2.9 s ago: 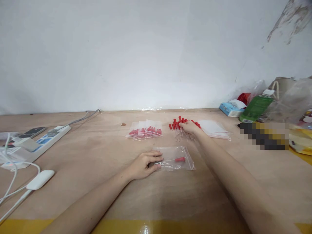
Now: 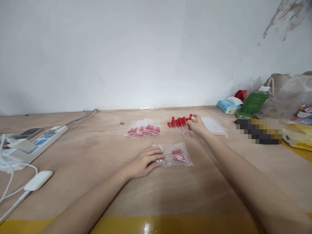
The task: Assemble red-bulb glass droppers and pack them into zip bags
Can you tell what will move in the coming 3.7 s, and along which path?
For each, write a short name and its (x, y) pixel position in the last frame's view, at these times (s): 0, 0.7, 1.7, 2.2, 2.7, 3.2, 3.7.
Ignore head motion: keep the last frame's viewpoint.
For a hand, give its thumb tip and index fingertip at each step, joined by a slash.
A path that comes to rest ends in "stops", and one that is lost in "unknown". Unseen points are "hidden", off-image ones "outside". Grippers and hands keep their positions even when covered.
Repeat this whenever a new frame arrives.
red-bulb glass dropper: hidden (188, 146) (174, 152) stops
red-bulb glass dropper: hidden hidden hidden hidden (192, 123) (197, 142) (186, 151)

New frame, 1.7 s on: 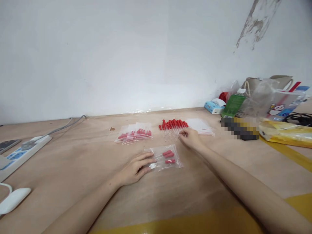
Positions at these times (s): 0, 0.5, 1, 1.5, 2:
red-bulb glass dropper: hidden hidden (182, 125) (186, 144) (176, 153)
right hand: (181, 136)/(180, 137) (173, 130)/(173, 129) (179, 127)/(181, 123) (185, 142)/(190, 137) (180, 153)/(180, 151)

